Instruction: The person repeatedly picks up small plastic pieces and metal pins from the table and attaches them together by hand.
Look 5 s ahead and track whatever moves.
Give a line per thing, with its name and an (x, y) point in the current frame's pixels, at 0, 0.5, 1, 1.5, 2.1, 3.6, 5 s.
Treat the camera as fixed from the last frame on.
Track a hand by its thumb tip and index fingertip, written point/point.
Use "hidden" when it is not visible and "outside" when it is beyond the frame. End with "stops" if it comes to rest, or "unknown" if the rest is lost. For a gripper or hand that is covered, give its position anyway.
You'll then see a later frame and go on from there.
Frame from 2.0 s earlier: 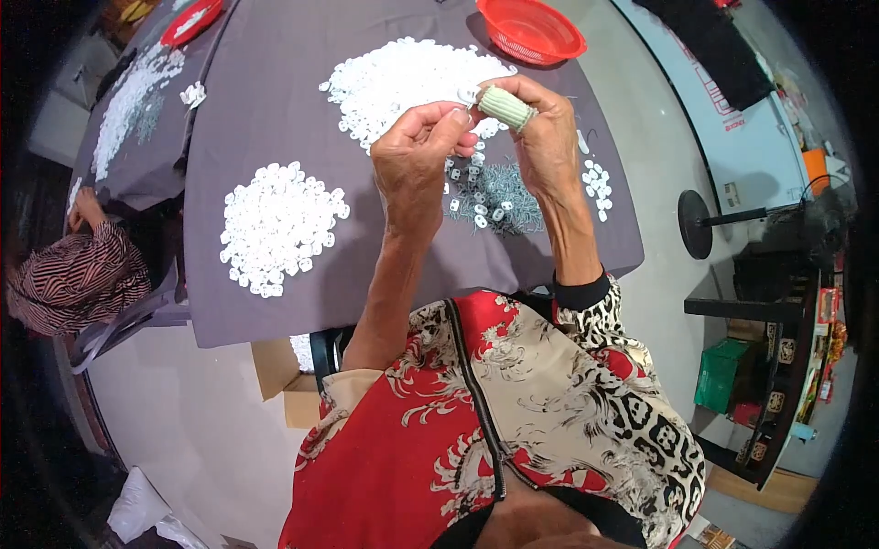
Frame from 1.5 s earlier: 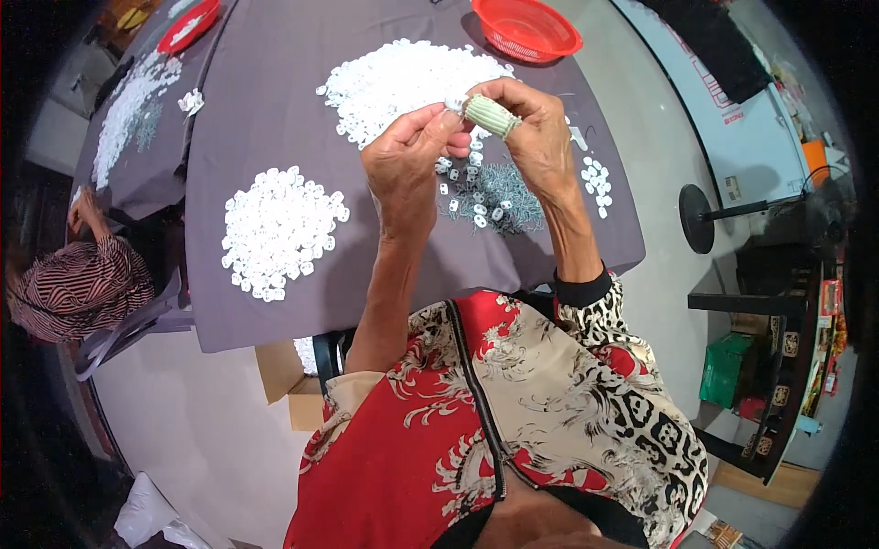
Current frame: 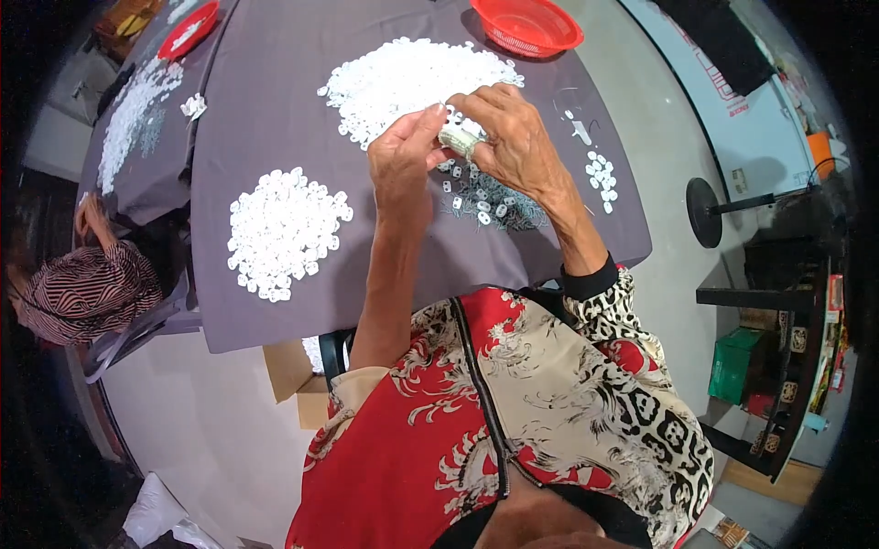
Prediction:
small white plastic piece: (442, 108) (451, 114) (456, 120) (456, 124) (456, 129) (290, 212) hidden
left hand: (436, 107)/(448, 110) (442, 116)/(449, 117) (449, 121)/(456, 123) (449, 125)/(455, 127) (441, 123)/(450, 127) (290, 218)/(282, 210) (400, 184)/(397, 185)
right hand: (471, 134)/(458, 104) (476, 139)/(459, 109) (478, 137)/(478, 127) (480, 141)/(470, 126) (471, 137)/(465, 120) (484, 166)/(482, 168) (455, 181)/(441, 177)

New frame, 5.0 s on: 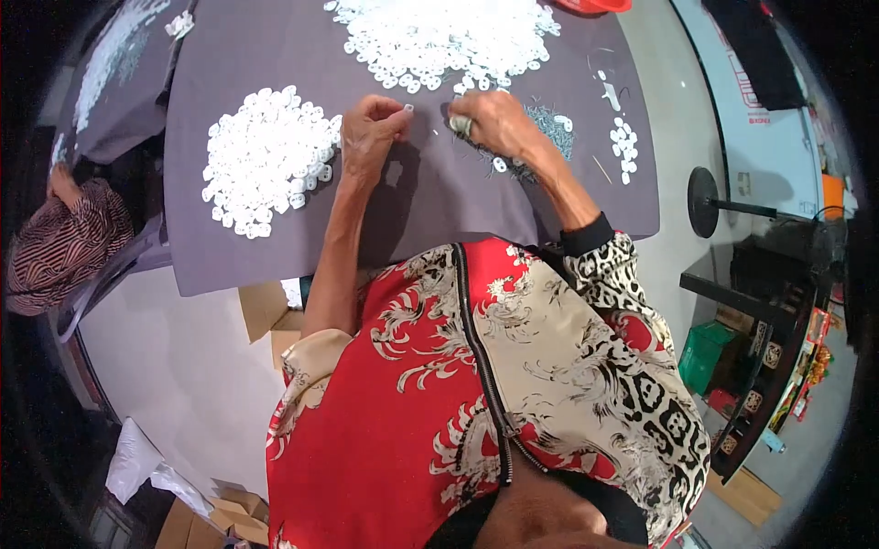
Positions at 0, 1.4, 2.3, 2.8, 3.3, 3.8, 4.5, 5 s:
small white plastic piece: (408, 108) (430, 97) (458, 97) (476, 97) (507, 49) (549, 40) (536, 40) (522, 43)
thin metal pin: hidden hidden hidden hidden (524, 48) (567, 36) (551, 40) (534, 42)
left hand: (407, 112)/(403, 113) (434, 102)/(433, 91) (464, 107)/(463, 112) (477, 80)/(482, 83) (501, 50)/(500, 39) (549, 43)/(537, 26) (536, 43)/(529, 31) (523, 44)/(522, 41)
right hand: (469, 117)/(454, 111) (465, 104)/(467, 105) (480, 110)/(481, 105) (498, 87)/(487, 78) (538, 58)/(531, 45) (586, 57)/(577, 33) (569, 55)/(558, 37) (549, 45)/(542, 37)

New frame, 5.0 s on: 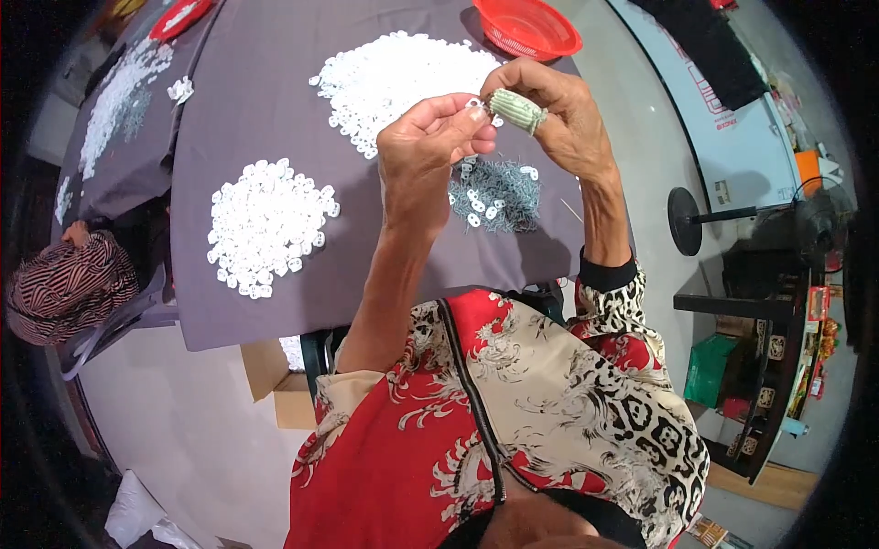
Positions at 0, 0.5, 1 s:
small white plastic piece: (475, 104) (442, 100) (379, 90)
left hand: (475, 106)/(476, 102) (446, 104)/(447, 102) (378, 94)/(381, 88)
right hand: (497, 102)/(492, 96) (465, 95)/(457, 87) (467, 130)/(462, 126)

